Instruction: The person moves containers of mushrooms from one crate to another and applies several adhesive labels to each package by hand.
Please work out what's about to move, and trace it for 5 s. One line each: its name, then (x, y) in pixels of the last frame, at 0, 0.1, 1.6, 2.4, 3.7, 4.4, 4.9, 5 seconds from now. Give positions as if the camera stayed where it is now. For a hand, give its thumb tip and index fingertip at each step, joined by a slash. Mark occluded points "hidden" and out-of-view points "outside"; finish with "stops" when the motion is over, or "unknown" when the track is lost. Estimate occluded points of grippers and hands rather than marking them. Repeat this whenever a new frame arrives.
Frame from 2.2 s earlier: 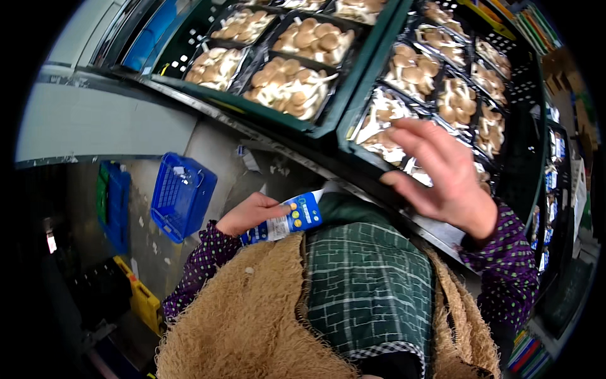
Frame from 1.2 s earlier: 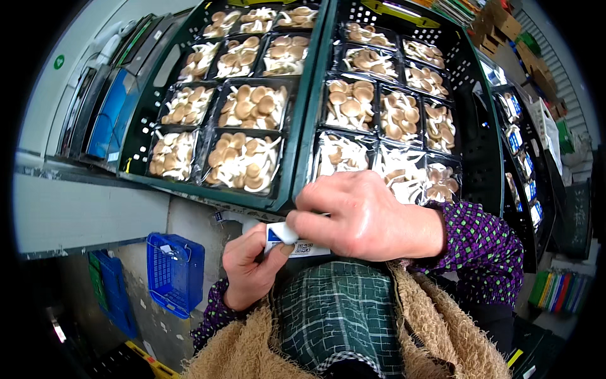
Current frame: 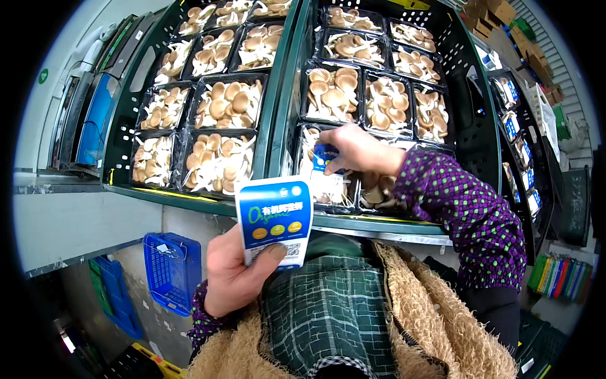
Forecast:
strip of blue labels: (275, 223) (280, 222) (308, 177) (353, 208) (351, 204) (340, 156) (355, 161) (352, 165)
blue and white label: (326, 166) (325, 167) (341, 158) stops
blue and white label: hidden hidden hidden (367, 173) hidden (438, 178) stops
blue and white label: hidden hidden hidden hidden (373, 156) (463, 79) (446, 113) (446, 113)
left hand: (272, 250)/(273, 233) (283, 246)/(285, 227) (306, 197)/(307, 181) (354, 193)/(351, 178) (347, 178)/(349, 167) stops
right hand: (330, 169)/(325, 148) (330, 166)/(325, 142) (396, 167)/(397, 144) (418, 133)/(417, 119) (383, 177)/(379, 135) (451, 74)/(453, 62) (419, 81)/(423, 65) (397, 80)/(389, 58)

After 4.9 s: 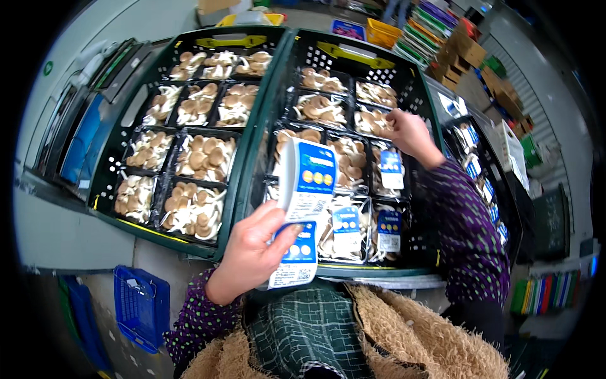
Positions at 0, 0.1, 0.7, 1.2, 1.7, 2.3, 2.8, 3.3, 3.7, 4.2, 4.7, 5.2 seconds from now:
strip of blue labels: (301, 216) (298, 220) (292, 221) (274, 228) (269, 251) (254, 209) (266, 233) (256, 198) (256, 196) (266, 235) (288, 197) (292, 192)
blue and white label: hidden hidden (344, 113) (340, 166) (341, 158) stops
blue and white label: hidden hidden hidden hidden (273, 194) (292, 153) (293, 146) stops
blue and white label: hidden hidden hidden hidden hidden hidden (265, 202) (316, 97) (313, 107) (314, 101) stops
blue and white label: hidden hidden hidden hidden hidden hidden hidden hidden hidden (273, 194) (388, 103) (371, 118)
left hand: (291, 231)/(292, 222) (293, 233)/(295, 222) (284, 252)/(281, 232) (265, 256)/(268, 240) (269, 276)/(259, 274) (236, 241)/(229, 239) (263, 220)/(254, 215) (261, 222)/(257, 209) (260, 218)/(258, 204) (266, 218)/(268, 200) (285, 223)/(280, 217) (280, 217)/(280, 205)
right hand: (370, 140)/(376, 124) (342, 144)/(338, 123) (346, 105)/(350, 96) (331, 155)/(331, 124) (288, 145)/(293, 136) (286, 145)/(284, 125) (279, 207)/(284, 185) (323, 97)/(330, 100) (318, 107)/(332, 104) (285, 213)/(285, 187) (390, 104)/(394, 111) (353, 114)/(365, 114)

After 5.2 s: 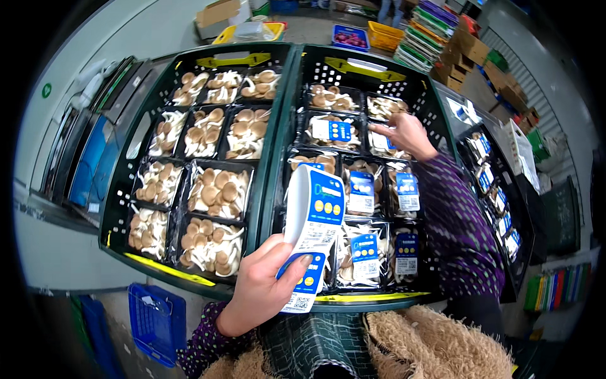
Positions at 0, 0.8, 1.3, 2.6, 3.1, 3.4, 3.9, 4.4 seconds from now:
strip of blue labels: (312, 235) (280, 237) (313, 181) (276, 204) (277, 216) (277, 249) (273, 251) (269, 233)
blue and white label: hidden hidden (352, 98) (378, 102) stops
blue and white label: hidden hidden hidden hidden (289, 167) (287, 219) (280, 224) (290, 154)
left hand: (302, 261)/(302, 249) (288, 224)/(291, 207) (282, 224)/(275, 225) (269, 204)/(271, 200) (276, 199)/(273, 193) (284, 212)/(273, 211) (287, 214)/(268, 217) (282, 208)/(269, 181)
right hand: (365, 136)/(377, 134) (341, 129)/(330, 110) (363, 87)/(361, 89) (381, 102)/(393, 106) (308, 150)/(299, 133) (300, 194)/(299, 181) (297, 199)/(303, 189) (311, 121)/(307, 113)

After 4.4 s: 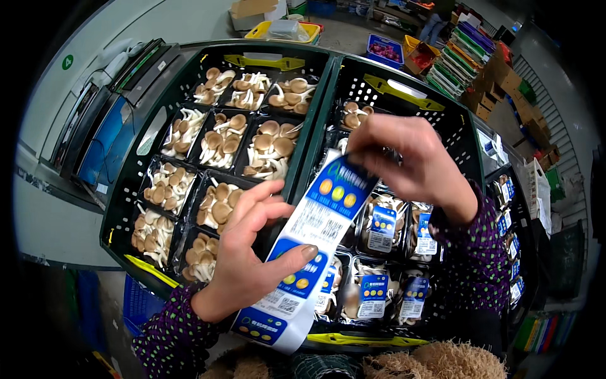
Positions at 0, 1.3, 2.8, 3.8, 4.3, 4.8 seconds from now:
strip of blue labels: (289, 280) (289, 293) (83, 256) (143, 236) (134, 213) (137, 218)
blue and white label: (329, 201) (363, 119) stops
blue and white label: hidden (317, 225) (250, 140) (259, 148) stops
blue and white label: hidden hidden hidden (169, 214) (173, 126) (231, 142)
left hand: (309, 254)/(298, 221) (302, 272)/(306, 254) (87, 277)/(88, 263) (143, 247)/(146, 234) (137, 241)/(137, 246) (133, 232)/(133, 223)
right hand: (360, 162)/(357, 153) (321, 233)/(317, 208) (255, 137)/(272, 135) (147, 212)/(153, 189) (157, 110)/(163, 96) (205, 139)/(218, 111)

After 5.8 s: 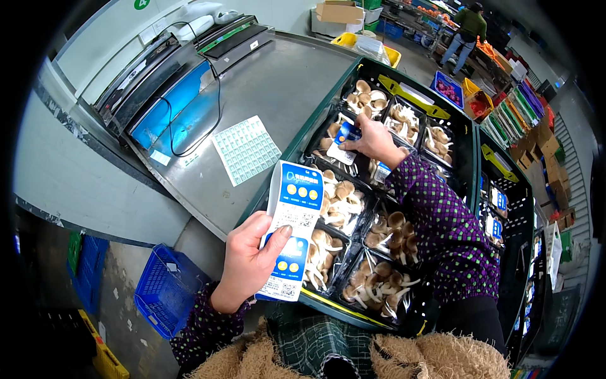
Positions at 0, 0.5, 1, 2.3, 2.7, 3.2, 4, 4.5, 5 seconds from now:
strip of blue labels: (292, 227) (299, 254) (296, 215) (324, 213) (319, 256) (324, 220) (324, 280) (302, 228) (314, 257)
blue and white label: hidden (308, 220) (365, 101) (369, 105) stops
blue and white label: hidden hidden hidden hidden (337, 226) (439, 140) (440, 147) stops
blue and white label: hidden hidden hidden hidden hidden hidden (345, 260) (403, 233) hidden
left hand: (287, 229)/(287, 227) (301, 237)/(300, 233) (295, 208)/(294, 205) (321, 210)/(322, 202) (334, 232)/(332, 223) (320, 222)/(320, 213) (333, 273)/(328, 265) (287, 232)/(283, 231) (296, 253)/(297, 247)
right hand: (342, 146)/(357, 123) (322, 229)/(324, 208) (362, 102)/(374, 90) (390, 120)/(402, 104) (350, 225)/(345, 209) (435, 142)/(441, 125) (375, 259)/(381, 252) (414, 235)/(420, 244) (362, 230)/(378, 222)

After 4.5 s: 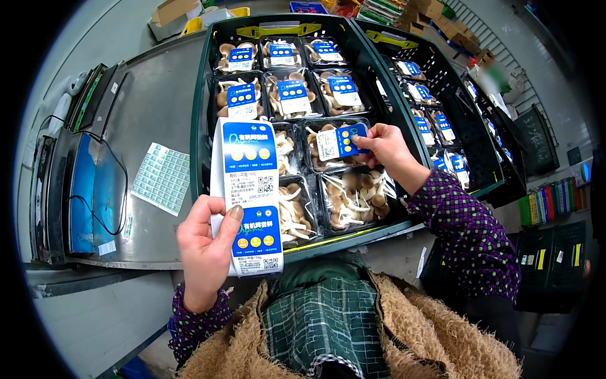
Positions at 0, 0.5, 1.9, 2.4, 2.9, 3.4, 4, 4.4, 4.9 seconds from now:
strip of blue labels: (249, 197) (279, 214) (254, 214) (276, 237) (242, 271) (145, 293) (214, 266) (230, 295) (180, 272)
blue and white label: hidden (294, 181) (361, 203) (350, 213) stops
blue and white label: hidden hidden hidden (275, 212) (270, 279) (267, 143) (252, 154) stops
blue and white label: hidden hidden hidden hidden hidden hidden hidden (228, 281) (265, 210)
left hand: (238, 211)/(235, 213) (262, 223)/(258, 217) (254, 235)/(248, 225) (270, 247)/(261, 232) (266, 287)/(260, 281) (155, 308)/(154, 300) (215, 285)/(208, 277) (222, 271)/(214, 278) (174, 287)/(176, 285)
right hand: (353, 137)/(365, 141) (301, 157)/(311, 141) (375, 200)/(387, 198) (293, 208)/(287, 182) (285, 289)/(276, 272) (283, 135)/(295, 135) (230, 195)/(225, 158) (234, 269)/(219, 256) (282, 206)/(297, 202)

